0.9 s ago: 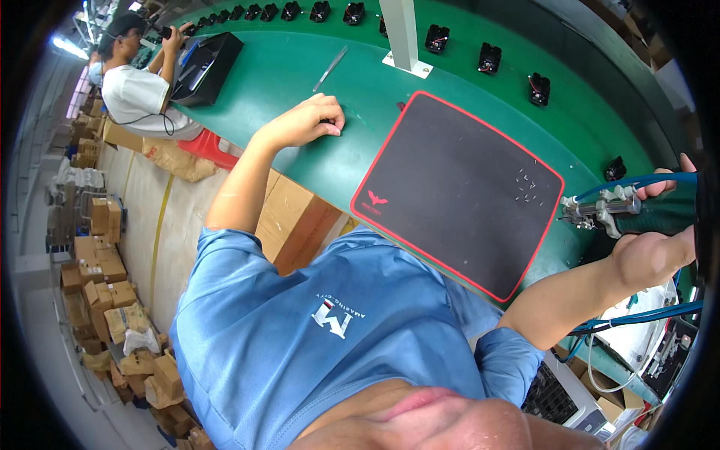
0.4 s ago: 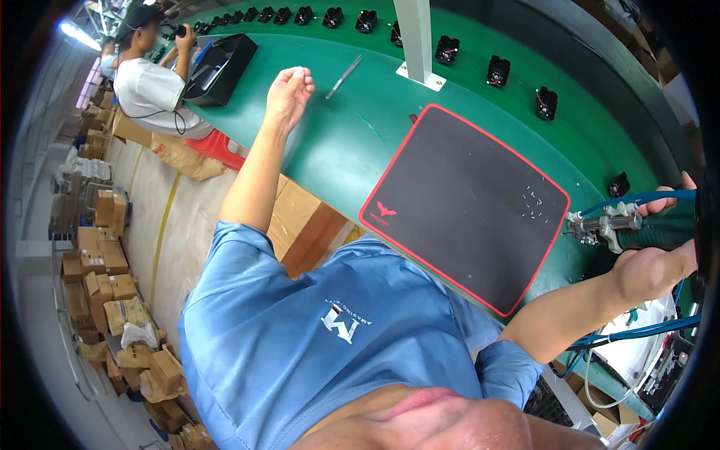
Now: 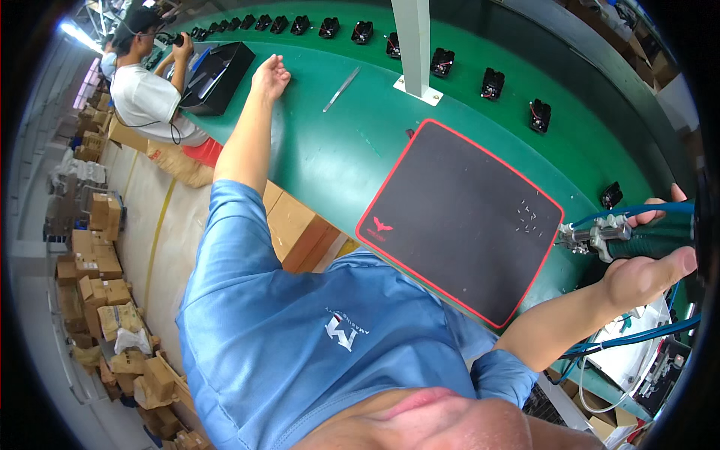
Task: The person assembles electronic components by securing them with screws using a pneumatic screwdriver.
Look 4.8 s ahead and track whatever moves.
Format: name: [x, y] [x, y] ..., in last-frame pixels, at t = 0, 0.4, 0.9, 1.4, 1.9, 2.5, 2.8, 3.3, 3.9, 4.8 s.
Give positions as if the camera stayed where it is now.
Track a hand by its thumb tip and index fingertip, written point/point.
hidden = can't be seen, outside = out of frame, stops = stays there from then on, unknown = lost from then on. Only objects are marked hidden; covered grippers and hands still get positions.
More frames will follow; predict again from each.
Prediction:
green pneumatic screwdriver: [664, 234] [671, 242] [667, 230] [661, 221] [662, 249] [673, 290] stops
bunch of small silver screws: [529, 219] [529, 219] [529, 219] [529, 219] [529, 219] [529, 219] [526, 223] [523, 227] stops
left hand: [275, 53]/[282, 54] [304, 55]/[297, 54] [309, 50]/[301, 52] [435, 169]/[435, 180] [470, 187]/[472, 197] [489, 180]/[492, 199] [486, 182]/[489, 198] [492, 183]/[495, 198] unknown
right hand: [697, 260]/[674, 185] [695, 272]/[673, 194] [683, 262]/[669, 194] [682, 259]/[661, 184] unknown

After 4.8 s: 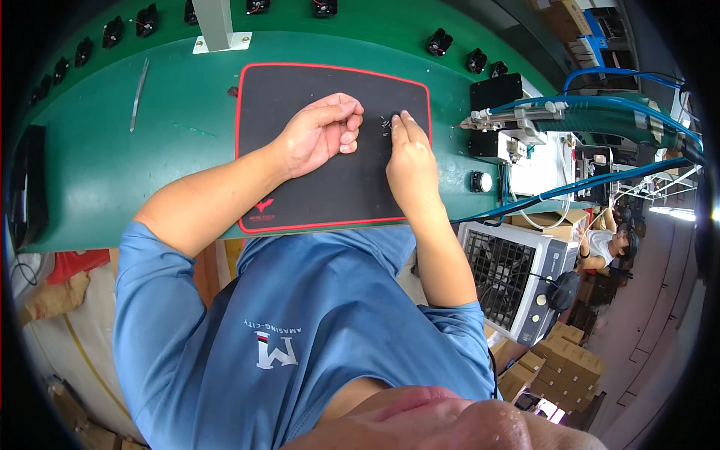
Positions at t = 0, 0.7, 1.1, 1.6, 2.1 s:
left hand: [348, 103]/[356, 111] [350, 104]/[357, 111] [349, 104]/[356, 112] [349, 105]/[355, 112] [342, 91]/[376, 111]
right hand: [400, 142]/[400, 117] [385, 139]/[382, 114] [390, 147]/[390, 123] [384, 142]/[384, 127] [395, 140]/[392, 133]

